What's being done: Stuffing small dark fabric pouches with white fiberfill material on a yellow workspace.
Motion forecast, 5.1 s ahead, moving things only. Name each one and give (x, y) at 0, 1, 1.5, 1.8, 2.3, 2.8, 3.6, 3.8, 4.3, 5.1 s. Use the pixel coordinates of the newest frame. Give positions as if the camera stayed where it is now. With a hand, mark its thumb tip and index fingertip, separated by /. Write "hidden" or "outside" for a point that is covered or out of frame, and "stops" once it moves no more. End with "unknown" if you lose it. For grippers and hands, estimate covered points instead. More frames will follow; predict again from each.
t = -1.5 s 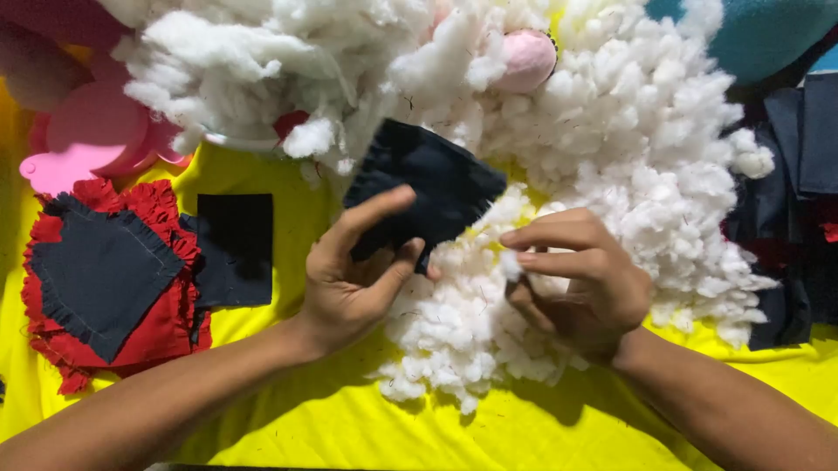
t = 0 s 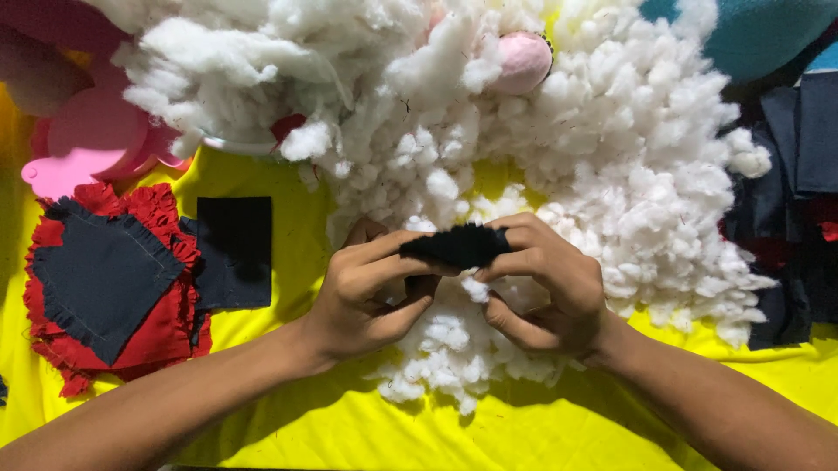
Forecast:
dark fringed fabric pouch: (452, 249) (437, 252) (432, 271) (441, 320) (446, 324) (438, 316) (447, 318) (440, 338) (434, 332) (449, 351)
small white fiberfill tuft: (475, 285) (501, 243) (485, 253) (474, 273) (457, 276) (453, 276) hidden hidden hidden (455, 295)
left hand: (436, 280)/(450, 272) (439, 279)/(417, 216) (442, 295)/(427, 228) (436, 290)/(446, 256) (444, 298)/(446, 279) (436, 288)/(445, 266) (439, 304)/(450, 287) (433, 298)/(458, 283) (416, 312)/(428, 303) (436, 304)/(448, 298)
right hand: (485, 299)/(486, 275) (516, 245)/(515, 243) (483, 262)/(485, 254) (483, 292)/(486, 269) (475, 305)/(458, 286) (472, 296)/(474, 275) (470, 288)/(460, 278) (465, 307)/(462, 292) (481, 304)/(465, 296) (476, 322)/(469, 306)

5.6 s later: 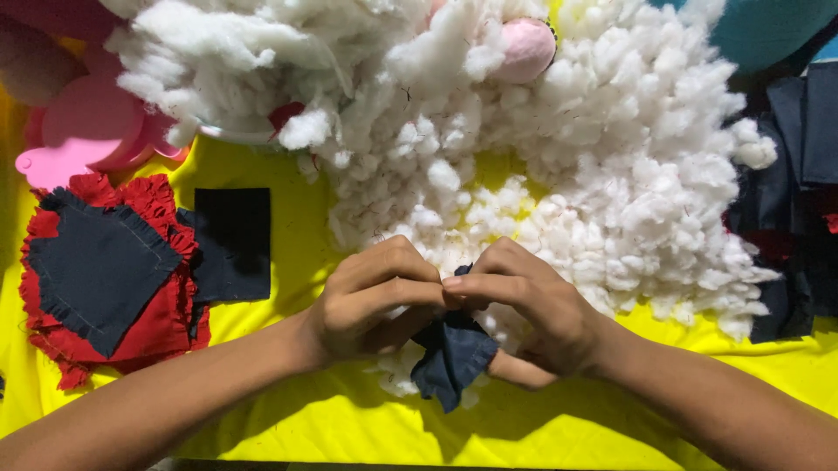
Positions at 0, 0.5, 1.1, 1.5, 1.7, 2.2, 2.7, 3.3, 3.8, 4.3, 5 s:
dark fringed fabric pouch: (453, 348) (448, 337) (452, 315) (456, 259) (458, 259) (452, 276) (453, 271) (454, 275) (448, 268) (414, 196) (432, 183)
left hand: (441, 302)/(444, 295) (440, 302)/(455, 300) (389, 366)/(448, 262) (428, 270)/(427, 250) (429, 271)/(430, 254) (432, 278)/(434, 258) (431, 276)/(433, 249) (439, 273)/(447, 246) (440, 272)/(437, 253) (390, 221)/(397, 218) (444, 265)/(407, 188)
right hand: (478, 347)/(454, 287) (467, 316)/(461, 310) (493, 322)/(499, 305) (466, 286)/(490, 258) (463, 283)/(494, 260) (448, 310)/(503, 310) (463, 302)/(488, 302) (447, 309)/(449, 296) (468, 297)/(483, 297) (493, 218)/(494, 198) (515, 247)/(516, 233)

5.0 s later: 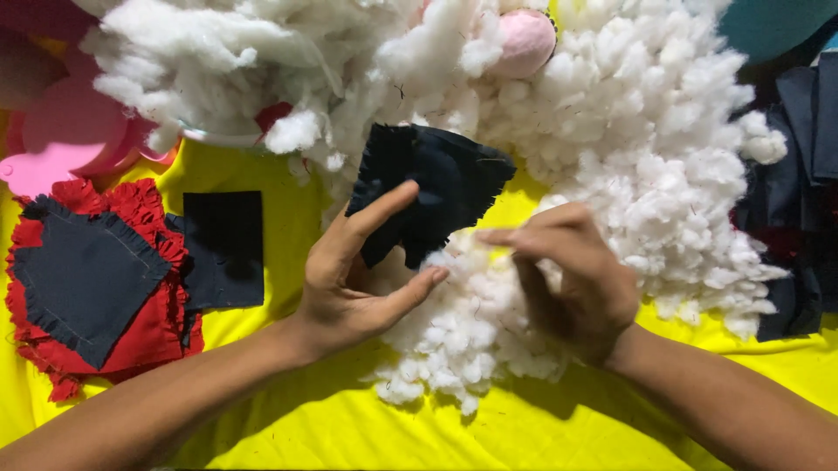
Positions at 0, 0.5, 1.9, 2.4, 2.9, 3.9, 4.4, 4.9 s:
dark fringed fabric pouch: (427, 186) (453, 237) (463, 254) (458, 239) (454, 244) (447, 246) (447, 265) (439, 284)
small white fiberfill tuft: hidden (547, 249) (542, 251) (545, 244) (525, 249) (478, 273) hidden hidden
left hand: (441, 269)/(401, 191) (424, 264)/(435, 267) (441, 268)/(445, 267) (439, 264)/(445, 249) (442, 263)/(440, 254) (432, 289)/(427, 246) (452, 308)/(463, 311) (454, 321)/(459, 330)
right hand: (514, 252)/(515, 239) (555, 254)/(574, 262) (531, 263)/(569, 251) (542, 248)/(581, 237) (529, 257)/(562, 241) (483, 283)/(507, 249) (478, 299)/(478, 287) (475, 306)/(483, 307)

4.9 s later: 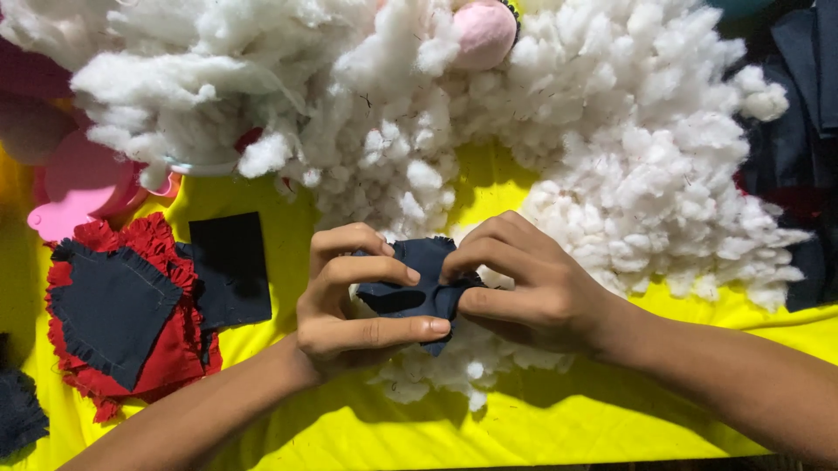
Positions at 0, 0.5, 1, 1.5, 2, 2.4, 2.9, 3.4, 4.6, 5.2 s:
dark fringed fabric pouch: (422, 284) (423, 281) (417, 283) (424, 289) (420, 286) (420, 283) (419, 279) (444, 310) (450, 299) (380, 219)
left hand: (440, 319)/(443, 327) (435, 316)/(442, 324) (429, 321)/(442, 325) (429, 317)/(442, 323) (429, 316)/(445, 317) (427, 318)/(447, 312) (421, 321)/(443, 308) (421, 346)/(406, 264) (430, 302)/(432, 274) (362, 243)/(331, 210)
right hand: (457, 303)/(471, 302) (463, 303)/(466, 292) (460, 300)/(474, 303) (454, 313)/(465, 301) (456, 288)/(480, 289) (451, 292)/(466, 293) (446, 298)/(456, 288) (473, 342)/(489, 317) (469, 301)/(471, 313) (450, 312)/(455, 262)

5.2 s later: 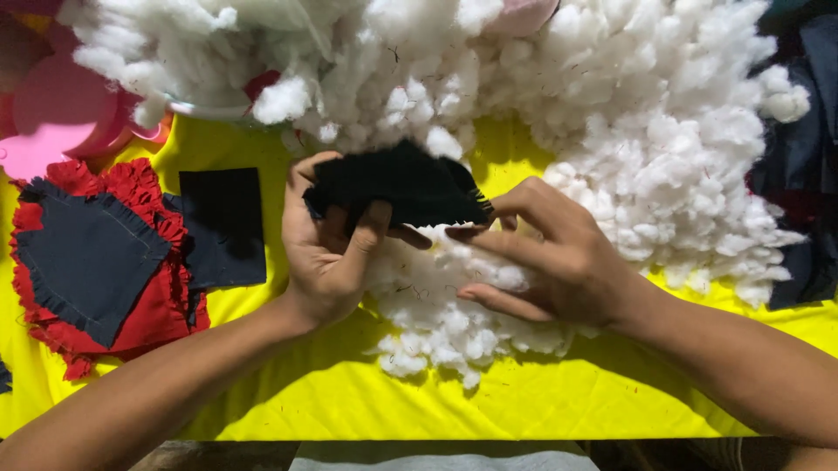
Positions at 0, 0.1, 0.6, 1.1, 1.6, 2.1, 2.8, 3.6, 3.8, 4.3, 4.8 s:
dark fringed fabric pouch: (399, 187) (397, 187) (399, 184) (402, 188) (409, 200) (397, 256) (433, 213) (448, 223) (446, 217) (449, 213) (451, 205)
small white fiberfill tuft: hidden hidden hidden hidden (508, 216) hidden hidden (531, 216) (531, 227) (528, 211) (545, 207)
left hand: (379, 210)/(348, 173) (379, 209)/(347, 177) (386, 206)/(356, 179) (390, 211)/(364, 176) (400, 215)/(376, 182) (373, 253)/(392, 238) (387, 216)/(400, 214) (401, 230)/(412, 225) (401, 224)/(410, 222) (404, 230)/(403, 240) (406, 224)/(403, 229)
right hand: (460, 288)/(473, 238) (451, 285)/(451, 256) (485, 262)/(470, 255) (485, 276)/(500, 246) (533, 230)/(525, 213) (498, 250)/(497, 241) (563, 262)/(550, 234) (526, 234)/(533, 222) (535, 245)/(547, 239) (555, 220)/(539, 216) (529, 216)/(561, 201)

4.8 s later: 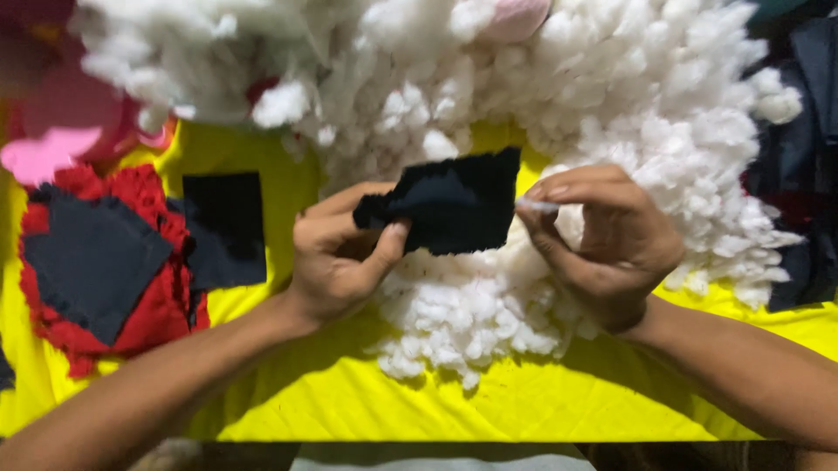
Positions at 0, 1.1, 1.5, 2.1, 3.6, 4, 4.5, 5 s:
dark fringed fabric pouch: (445, 204) (450, 209) (442, 223) (452, 253) stops
small white fiberfill tuft: (537, 205) (578, 205) (562, 218) (538, 236) (521, 241) (539, 234) (528, 245) (539, 250)
left hand: (400, 222)/(397, 228) (409, 224)/(392, 249) (440, 253)/(420, 228) (435, 267)/(438, 233) stops
right hand: (522, 215)/(553, 199) (577, 210)/(592, 183) (520, 266)/(509, 273) (527, 236)/(560, 238) (511, 250)/(527, 246) (530, 235)/(537, 229) (523, 245)/(526, 220) (528, 247)/(529, 238)

